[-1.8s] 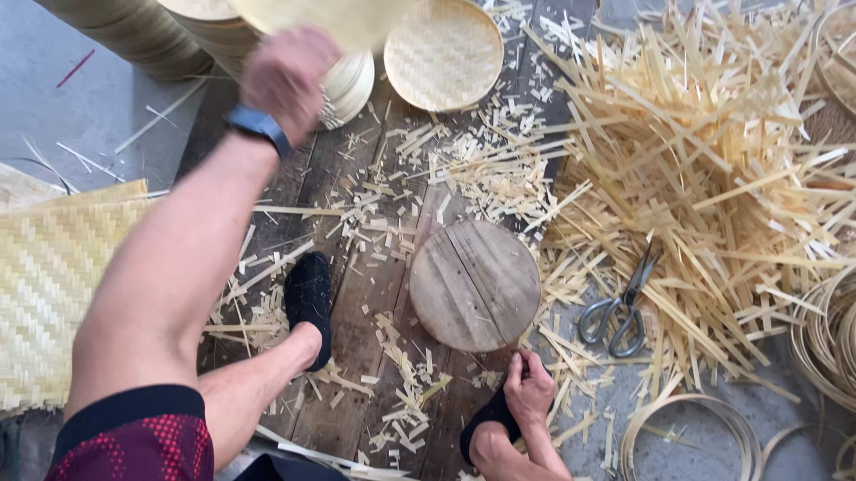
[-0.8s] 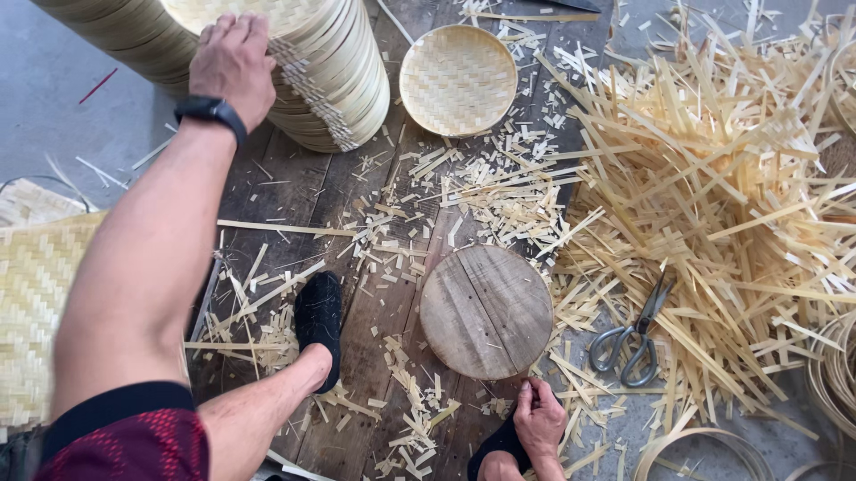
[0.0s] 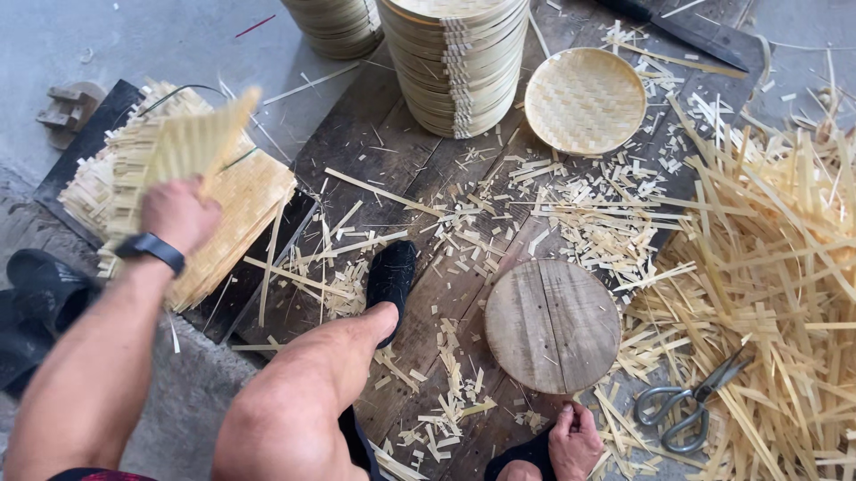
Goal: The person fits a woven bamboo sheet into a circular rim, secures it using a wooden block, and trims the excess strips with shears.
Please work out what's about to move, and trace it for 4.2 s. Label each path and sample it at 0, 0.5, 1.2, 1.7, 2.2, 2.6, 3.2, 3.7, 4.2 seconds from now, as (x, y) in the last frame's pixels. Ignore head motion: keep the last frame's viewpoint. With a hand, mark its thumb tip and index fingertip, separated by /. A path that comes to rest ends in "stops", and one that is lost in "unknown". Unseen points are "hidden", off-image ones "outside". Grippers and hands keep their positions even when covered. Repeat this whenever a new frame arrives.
woven bamboo sheet: (181, 160) (185, 217) (211, 187) (192, 160) (535, 234) (582, 326) (561, 319) (561, 317) (548, 311)
left hand: (211, 202)/(202, 187) (242, 261)/(238, 234) (255, 204)/(248, 201) (209, 161)/(206, 168) (503, 317)/(498, 307) (530, 346)/(532, 322) (508, 294)/(503, 274) (515, 378)/(562, 352) (503, 380)/(548, 351)
right hand: (568, 406)/(570, 403) (566, 403)/(570, 401) (568, 402)/(571, 402) (568, 399)/(570, 398) (627, 393)/(602, 382) (616, 383)/(616, 381) (603, 376)/(603, 378) (648, 442)/(655, 446) outside

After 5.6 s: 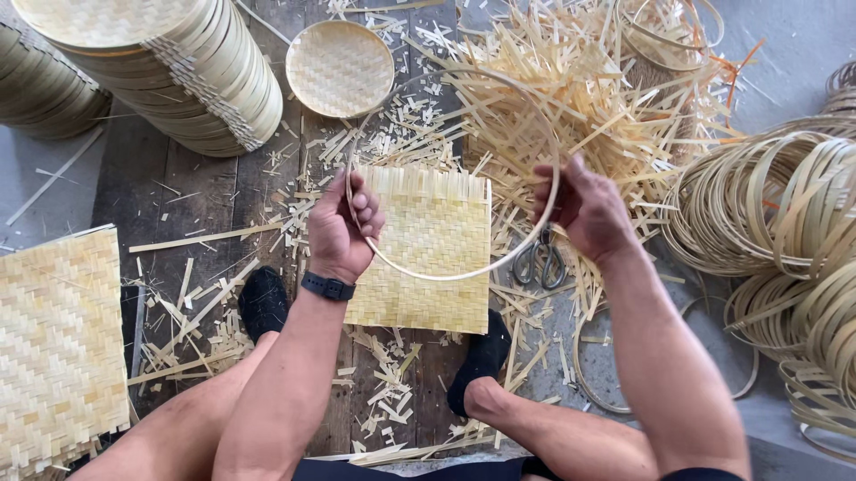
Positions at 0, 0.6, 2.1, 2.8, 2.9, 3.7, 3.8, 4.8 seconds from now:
circular bamboo rim: (452, 174) (432, 239) (436, 277) (440, 238) (437, 236) (412, 247) stops
left hand: (344, 167)/(364, 182) (344, 169)/(340, 197) (402, 222)/(389, 246) (343, 218)/(346, 240) (342, 217)/(346, 240) (351, 265)/(347, 250) (350, 264)/(347, 249) (348, 261)/(345, 257)
right hand: (578, 156)/(540, 173) (518, 195)/(518, 235) (485, 226)/(506, 253) (517, 215)/(525, 247) (514, 217)/(517, 247) (471, 259)/(473, 253) (471, 261)/(474, 256) (465, 264)/(472, 261)

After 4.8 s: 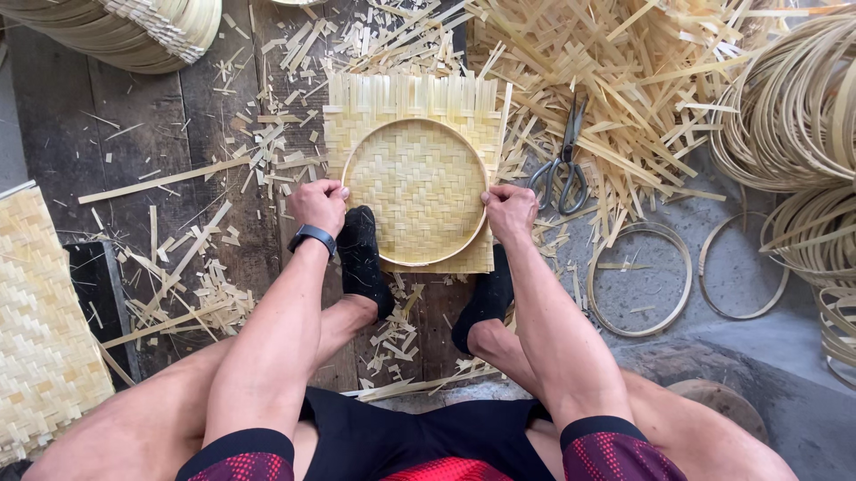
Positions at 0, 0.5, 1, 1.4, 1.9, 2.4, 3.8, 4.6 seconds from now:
woven bamboo sheet: (415, 180) (415, 180) (403, 176) (411, 176) (401, 196) (397, 201) (401, 206) (395, 167)
circular bamboo rim: (415, 192) (413, 195) (408, 193) (408, 196) (401, 198) (397, 202) (401, 206) (400, 221)
metal shears: (564, 158) (564, 158) (564, 158) (564, 158) (564, 158) (564, 158) (564, 158) (550, 178)
left hand: (344, 189)/(340, 184) (343, 191)/(339, 183) (398, 134)/(396, 120) (402, 129)/(399, 125) (406, 122)/(403, 129) (406, 123)/(395, 137) (360, 134)/(354, 165) (370, 274)/(384, 263)
right hand: (485, 194)/(493, 188) (484, 199)/(492, 193) (364, 265)/(369, 212) (366, 262)/(370, 217) (424, 131)/(423, 128) (451, 140)/(454, 172) (480, 114)/(486, 125) (538, 226)/(556, 220)

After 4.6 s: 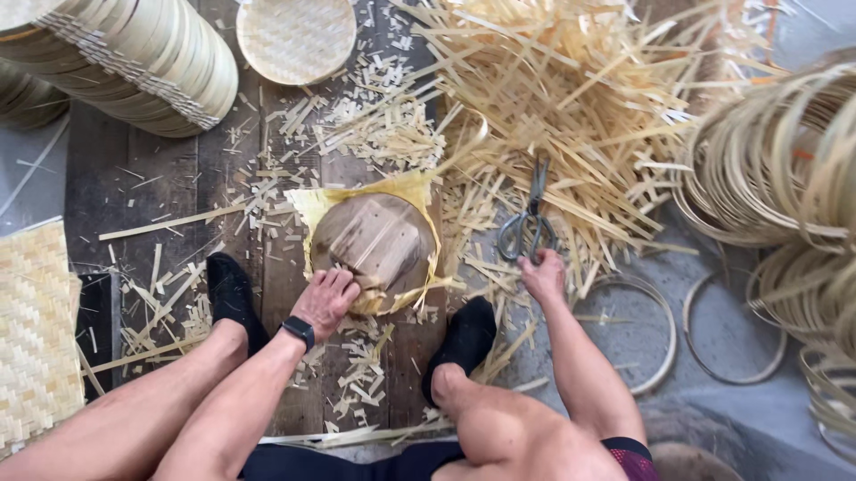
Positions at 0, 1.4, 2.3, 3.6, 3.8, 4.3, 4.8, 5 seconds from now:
woven bamboo sheet: (368, 200) (393, 201) (384, 251) (384, 265) (381, 264) stops
circular bamboo rim: (373, 249) (382, 253) (384, 256) (383, 265) stops
round wooden block: (373, 244) (383, 251) (384, 255) (385, 266) stops
metal shears: (531, 212) (467, 253) (463, 246) (447, 239) (466, 240) (478, 244) (458, 237) (470, 251)
left hand: (343, 297)/(356, 286) (419, 274)/(381, 215) (412, 286)/(395, 221) (386, 311)/(414, 245) (408, 298)/(386, 226) (410, 295)/(384, 221) (392, 313)/(404, 233) (394, 306)/(399, 233)
right hand: (520, 258)/(539, 253) (468, 269)/(490, 255) (473, 258)/(493, 251) (466, 252)/(486, 236) (489, 249)/(495, 239) (500, 239)/(503, 240) (478, 253)/(492, 231) (479, 248)/(491, 235)

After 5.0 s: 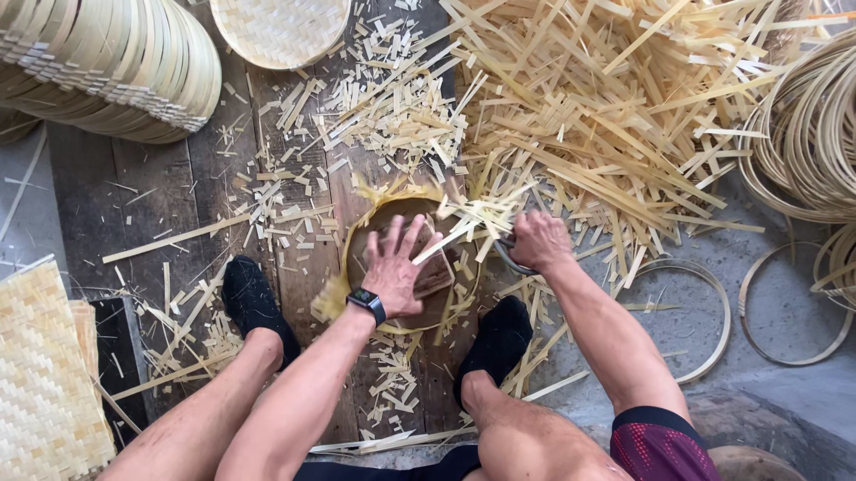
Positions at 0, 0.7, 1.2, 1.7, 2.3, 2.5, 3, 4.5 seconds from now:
metal shears: (500, 235) (490, 238) (477, 222) (485, 233) (492, 227) (485, 234) (495, 248) (548, 200)
left hand: (428, 303)/(430, 227) (445, 301)/(441, 231) (422, 313)/(450, 250) (454, 282)/(415, 220) (433, 305)/(444, 237) (428, 310)/(448, 241) (436, 304)/(416, 219) (414, 320)/(448, 246)
right hand: (514, 235)/(526, 220) (502, 238)/(524, 219) (496, 239)/(517, 220) (500, 236)/(514, 208) (510, 233)/(523, 222) (500, 232)/(513, 211) (506, 237)/(514, 214) (541, 233)/(573, 218)

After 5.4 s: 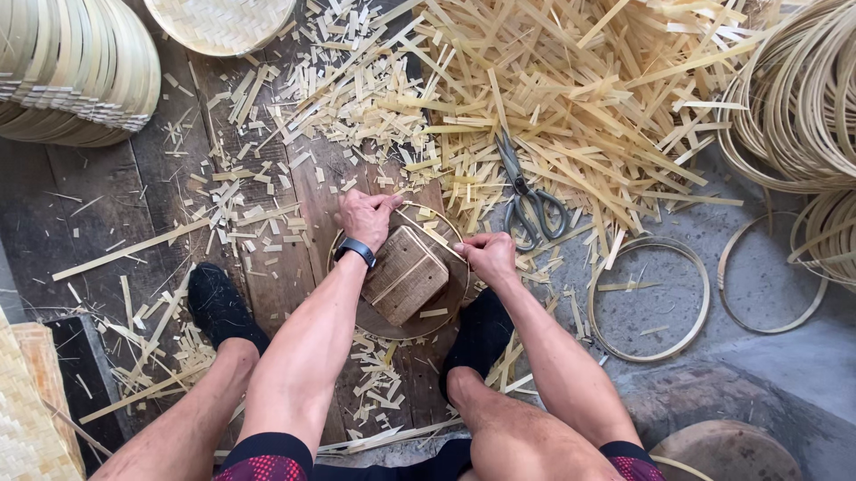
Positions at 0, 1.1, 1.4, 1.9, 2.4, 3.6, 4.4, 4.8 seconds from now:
woven bamboo sheet: hidden hidden hidden (395, 196) (419, 201) (378, 229) (335, 129) outside
circular bamboo rim: (400, 271) (398, 250) (395, 243) (402, 221) (418, 213) (378, 229) (335, 129) outside
round wooden block: (401, 274) (399, 250) (395, 243) (412, 233) (434, 234) hidden (404, 238) (404, 238)
left hand: (401, 200)/(391, 199) (355, 288)/(364, 284) (366, 291)/(372, 286) (360, 260)/(350, 250) (360, 237)/(366, 202) (305, 173)/(311, 173) (297, 214)/(301, 204) outside
right hand: (457, 246)/(464, 240) (466, 272)/(461, 270) (457, 264)/(458, 267) (416, 263)/(469, 196) (446, 250)/(469, 204) (456, 270)/(451, 262) (471, 271)/(473, 264) (470, 267)/(471, 258)

